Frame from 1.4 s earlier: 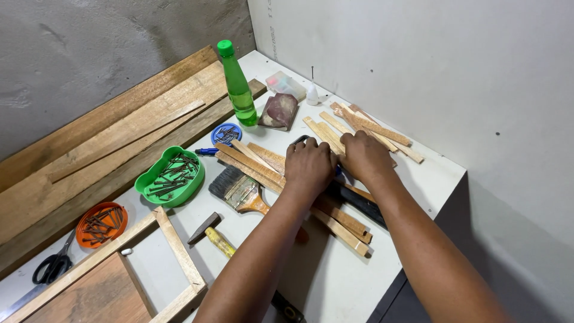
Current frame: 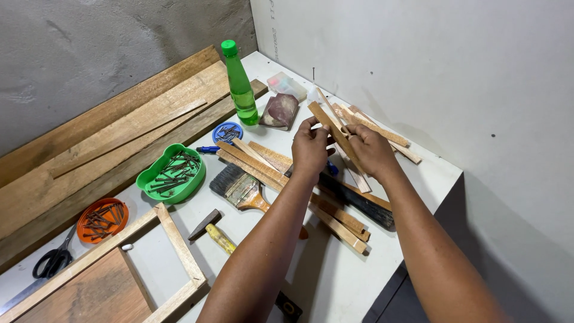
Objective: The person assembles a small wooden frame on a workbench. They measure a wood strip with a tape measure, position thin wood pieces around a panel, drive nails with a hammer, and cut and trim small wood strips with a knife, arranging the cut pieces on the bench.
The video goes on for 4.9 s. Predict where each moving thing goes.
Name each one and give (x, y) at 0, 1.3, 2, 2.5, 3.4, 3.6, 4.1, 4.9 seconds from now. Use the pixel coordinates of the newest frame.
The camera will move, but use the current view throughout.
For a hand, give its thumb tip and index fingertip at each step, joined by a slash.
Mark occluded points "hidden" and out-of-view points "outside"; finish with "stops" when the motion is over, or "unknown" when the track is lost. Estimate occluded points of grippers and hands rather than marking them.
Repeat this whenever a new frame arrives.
thin pale wood strip: (337, 136) (330, 133) (331, 130) (279, 168) outside outside outside outside
left hand: (327, 126)/(322, 118) (332, 123)/(324, 116) (326, 132)/(328, 124) (270, 172)/(273, 159) outside outside outside outside
right hand: (352, 137)/(348, 129) (341, 142)/(332, 139) (340, 136)/(334, 130) (286, 180)/(283, 169) outside outside outside outside

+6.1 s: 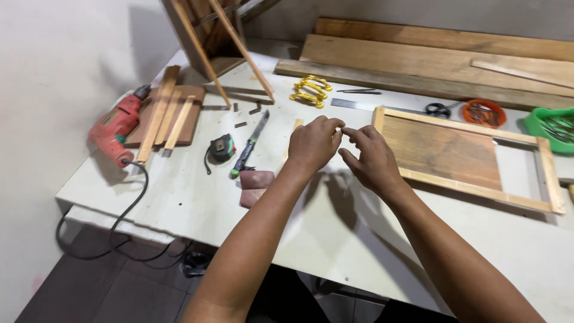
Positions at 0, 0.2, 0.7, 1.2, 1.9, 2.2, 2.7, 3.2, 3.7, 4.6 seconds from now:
left hand: (339, 133)/(340, 126) (391, 135)/(391, 128) (536, 163)/(538, 157) outside outside outside outside outside outside outside
right hand: (341, 153)/(343, 130) (391, 155)/(398, 131) (528, 181)/(543, 161) outside outside outside outside outside outside outside

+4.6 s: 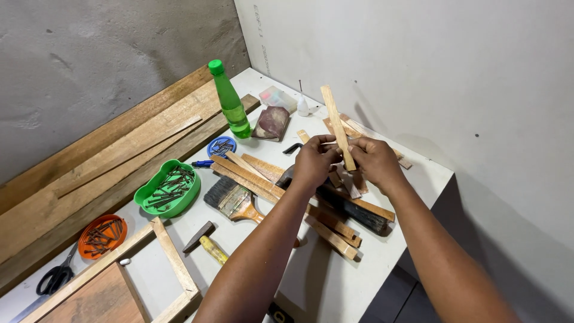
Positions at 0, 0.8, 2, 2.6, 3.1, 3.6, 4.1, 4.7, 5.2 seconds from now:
thin pale wood strip: (338, 128) (321, 159) outside outside outside outside outside outside outside
left hand: (340, 148)/(335, 140) (323, 180)/(315, 166) outside outside outside outside outside outside outside
right hand: (350, 148)/(344, 150) (333, 178)/(326, 170) outside outside outside outside outside outside outside

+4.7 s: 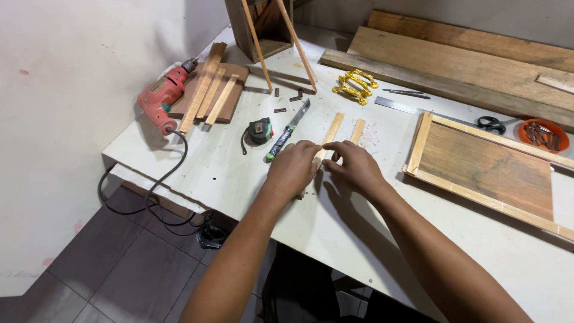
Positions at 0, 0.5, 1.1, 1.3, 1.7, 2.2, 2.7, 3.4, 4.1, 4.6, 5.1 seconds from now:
thin pale wood strip: (352, 145) (352, 145) (352, 145) (356, 144) (356, 142) (369, 143) stops
left hand: (317, 162)/(318, 148) (286, 172)/(290, 156) (328, 164)/(331, 148) (325, 160)/(328, 154) (337, 167)/(327, 158) (375, 165)/(379, 143) (487, 199)/(500, 177) outside outside outside (514, 206)/(523, 185)
right hand: (324, 162)/(325, 147) (295, 173)/(298, 161) (337, 165)/(342, 148) (339, 166)/(345, 151) (341, 166)/(348, 147) (383, 169)/(380, 151) (494, 199)/(499, 190) outside outside outside (523, 209)/(532, 191)

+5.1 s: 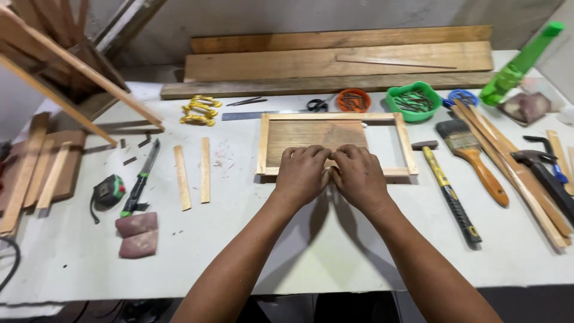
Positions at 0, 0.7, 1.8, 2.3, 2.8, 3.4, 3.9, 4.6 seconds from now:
thin pale wood strip: (205, 170) (205, 170) (205, 170) (205, 170) (205, 170) (205, 170) (205, 170) (220, 161)
folded maroon sandpaper: (137, 234) (137, 234) hidden (163, 209) (179, 183) (191, 190) (192, 191) (173, 189)
left hand: (327, 171)/(327, 152) (189, 193)/(185, 188) (149, 219)/(139, 204) (144, 217)/(140, 205) (164, 179)/(167, 175) (173, 193)/(181, 175) (183, 200)/(182, 176) (216, 171)/(222, 165)
right hand: (333, 171)/(332, 155) (197, 197)/(191, 182) (159, 222)/(149, 207) (158, 204)/(161, 199) (177, 172)/(179, 164) (180, 197)/(172, 176) (190, 199)/(180, 184) (228, 189)/(230, 178)

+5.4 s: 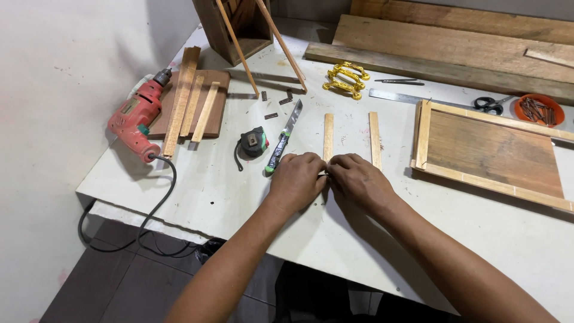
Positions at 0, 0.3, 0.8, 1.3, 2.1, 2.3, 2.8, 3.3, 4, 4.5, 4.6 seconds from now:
folded maroon sandpaper: (325, 174) (325, 180) (328, 158) (325, 181) (327, 169) (330, 184) (326, 144) (329, 181) (326, 150) (326, 160) (326, 149)
left hand: (324, 179)/(323, 166) (324, 190)/(324, 159) (326, 195)/(320, 142) (324, 189)/(318, 148) (332, 187)/(316, 131) (329, 183)/(316, 134) (328, 187)/(316, 128) (328, 181)/(319, 131) (329, 184)/(321, 127) stops
right hand: (332, 181)/(329, 167) (333, 189)/(328, 168) (337, 161)/(331, 143) (335, 185)/(332, 165) (333, 175)/(332, 156) (338, 185)/(336, 168) (334, 149)/(332, 137) (335, 184)/(334, 167) (334, 162)/(330, 138) (334, 169)/(332, 148) (334, 157)/(332, 139)

